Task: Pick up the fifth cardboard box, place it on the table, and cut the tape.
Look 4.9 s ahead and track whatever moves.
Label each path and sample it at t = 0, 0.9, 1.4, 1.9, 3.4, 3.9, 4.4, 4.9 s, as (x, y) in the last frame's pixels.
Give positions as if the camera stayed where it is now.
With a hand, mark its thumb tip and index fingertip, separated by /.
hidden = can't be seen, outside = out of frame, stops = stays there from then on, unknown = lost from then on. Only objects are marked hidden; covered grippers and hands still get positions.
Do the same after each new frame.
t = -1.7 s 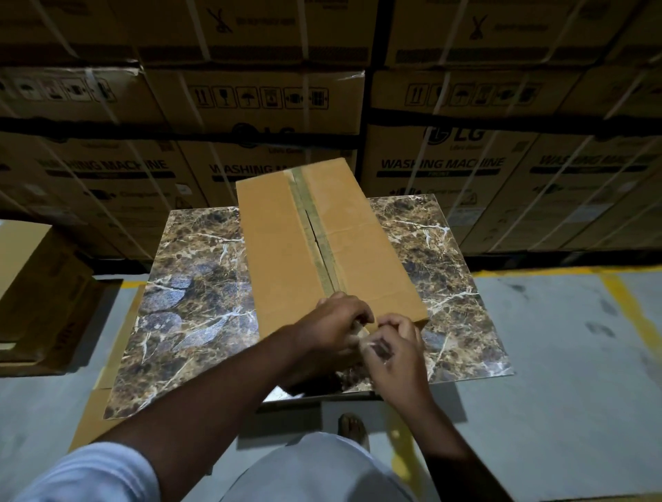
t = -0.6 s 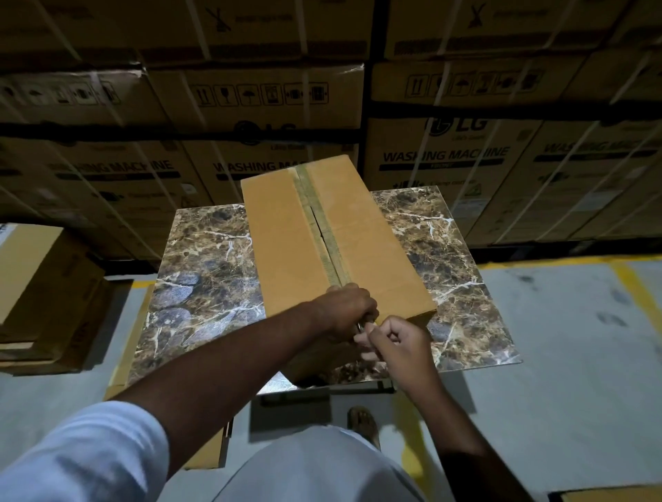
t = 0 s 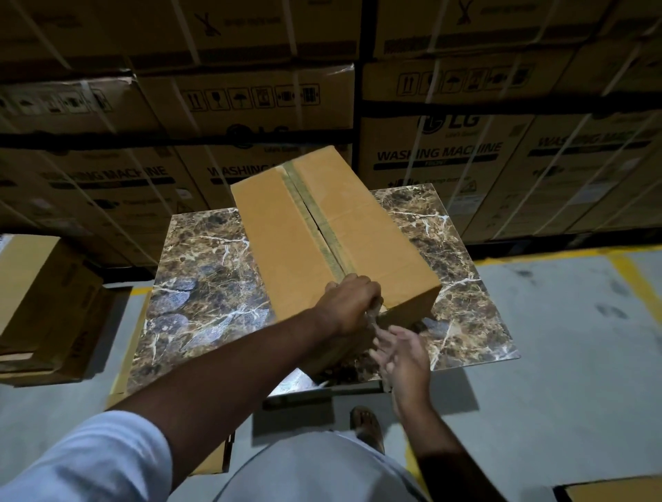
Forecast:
strip of clear packing tape: (337, 267) (340, 259) (342, 259) (346, 280) (337, 270) stops
left hand: (370, 311)/(375, 302) (389, 311)/(384, 295) (377, 312)/(390, 293) (361, 314)/(364, 319) (341, 283)/(346, 297) (341, 265)/(350, 302) (343, 309)/(344, 316) (345, 301)/(343, 310)
right hand: (395, 337)/(391, 331) (403, 313)/(392, 274) (396, 313)/(393, 274) (383, 323)/(390, 319) (352, 321)/(363, 322) (352, 320)/(347, 304) (359, 309)/(362, 305) (359, 309)/(351, 289)

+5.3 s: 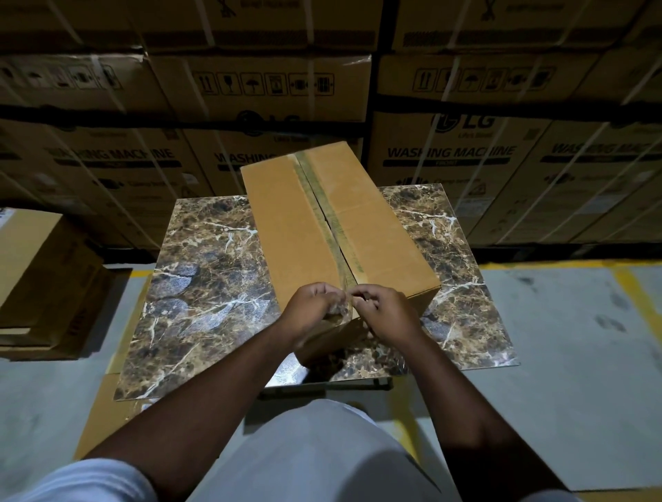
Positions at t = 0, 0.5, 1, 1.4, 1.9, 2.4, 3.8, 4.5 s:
brown cardboard box: (335, 244) (336, 244) (337, 245) (335, 245) (336, 246) (337, 250) (333, 258) (339, 243)
strip of clear packing tape: (342, 265) (341, 264) (339, 268) (335, 270) (341, 272) (342, 289) (333, 293) (371, 251)
left hand: (340, 297)/(343, 302) (336, 294)/(340, 299) (335, 300)/(340, 296) (317, 303)/(327, 287) (333, 294)/(338, 291) (316, 290)/(328, 306) (313, 293)/(314, 302) (357, 325)/(370, 287)
right hand: (354, 297)/(348, 289) (354, 306)/(350, 298) (347, 315)/(338, 303) (355, 317)/(372, 325) (336, 310)/(346, 317) (343, 304)/(343, 313) (322, 329)/(335, 284) (385, 262)/(388, 257)

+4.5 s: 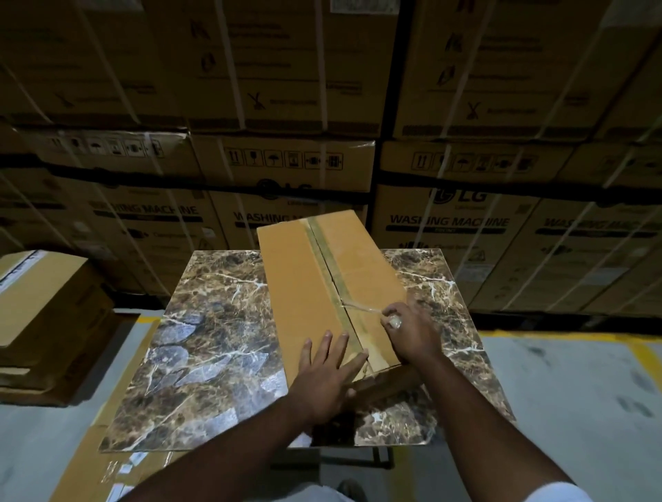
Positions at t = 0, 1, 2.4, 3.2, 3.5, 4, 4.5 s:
brown cardboard box: (336, 300) (308, 317) (276, 303) (298, 296) (351, 261) (344, 267) (340, 270)
strip of clear packing tape: (367, 309) (331, 311) (348, 300) (407, 299) (413, 303) (373, 340) (364, 344)
left hand: (350, 384)/(364, 345) (309, 397)/(287, 327) (353, 334)/(323, 293) (421, 347)/(369, 298) (371, 341)/(373, 299) (352, 342)/(351, 330) (323, 368)/(329, 357)
right hand: (380, 321)/(384, 316) (359, 311)/(357, 314) (339, 297)/(355, 280) (412, 268)/(410, 279) (412, 283)/(420, 296) (385, 340)/(370, 332) (380, 346)/(362, 335)

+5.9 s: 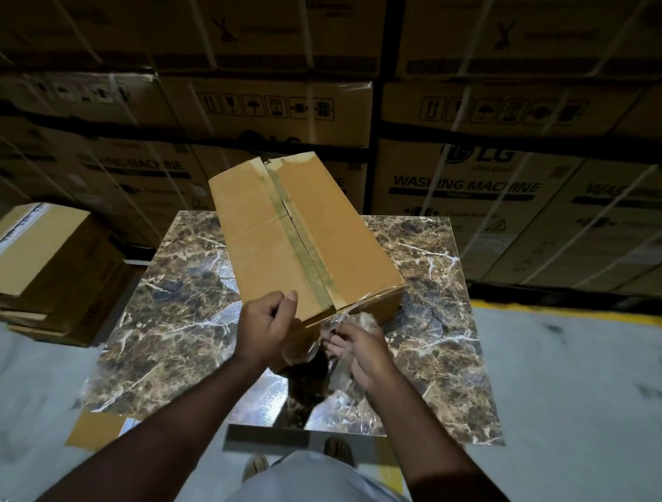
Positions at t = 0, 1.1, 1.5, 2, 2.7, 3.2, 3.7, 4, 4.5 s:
strip of clear packing tape: (339, 350) (416, 323) (429, 310) (432, 300) (401, 318) (416, 394) (436, 494) outside outside
left hand: (292, 293)/(281, 322) (338, 325)/(341, 292) (359, 315)/(373, 277) (438, 280)/(431, 274) (390, 319)/(405, 313) (350, 314)/(383, 337) (459, 491)/outside outside outside
right hand: (333, 331)/(347, 322) (411, 307)/(426, 293) (450, 295)/(455, 290) (437, 284)/(417, 275) (417, 295)/(411, 291) (355, 333)/(357, 323) outside/(450, 476) outside outside

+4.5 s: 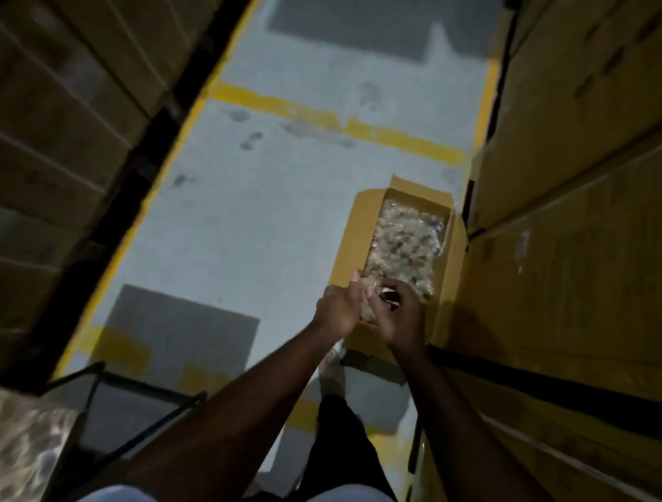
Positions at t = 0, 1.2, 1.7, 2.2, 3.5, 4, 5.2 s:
left hand: (357, 272)/(363, 311) (359, 267)/(365, 263) (20, 439)/(35, 422) outside outside outside unknown
right hand: (370, 293)/(376, 285) (392, 259)/(388, 259) (16, 441)/(8, 447) outside unknown

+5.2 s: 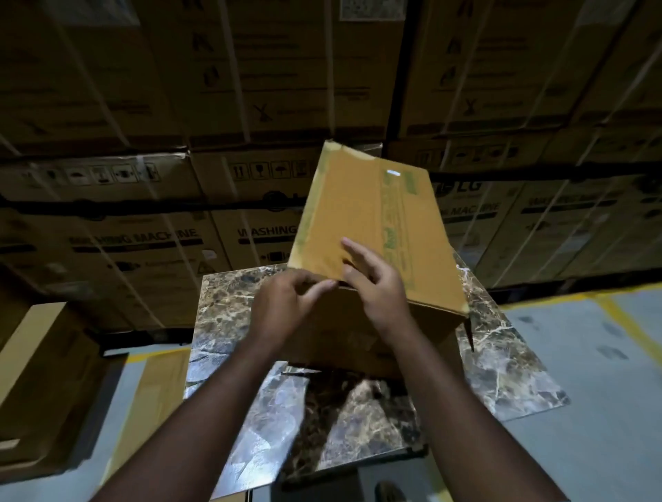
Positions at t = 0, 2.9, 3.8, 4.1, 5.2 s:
brown cardboard box: (374, 259) (425, 276) (344, 315) (342, 316) (354, 397)
left hand: (335, 284)/(319, 275) (312, 281)/(325, 257) (337, 408)/(332, 366) (351, 407)/(337, 370) (210, 435)/(200, 454)
right hand: (345, 269)/(341, 244) (472, 317)/(467, 318) (436, 344)/(431, 356) (395, 354)/(395, 368) (474, 408)/(476, 417)

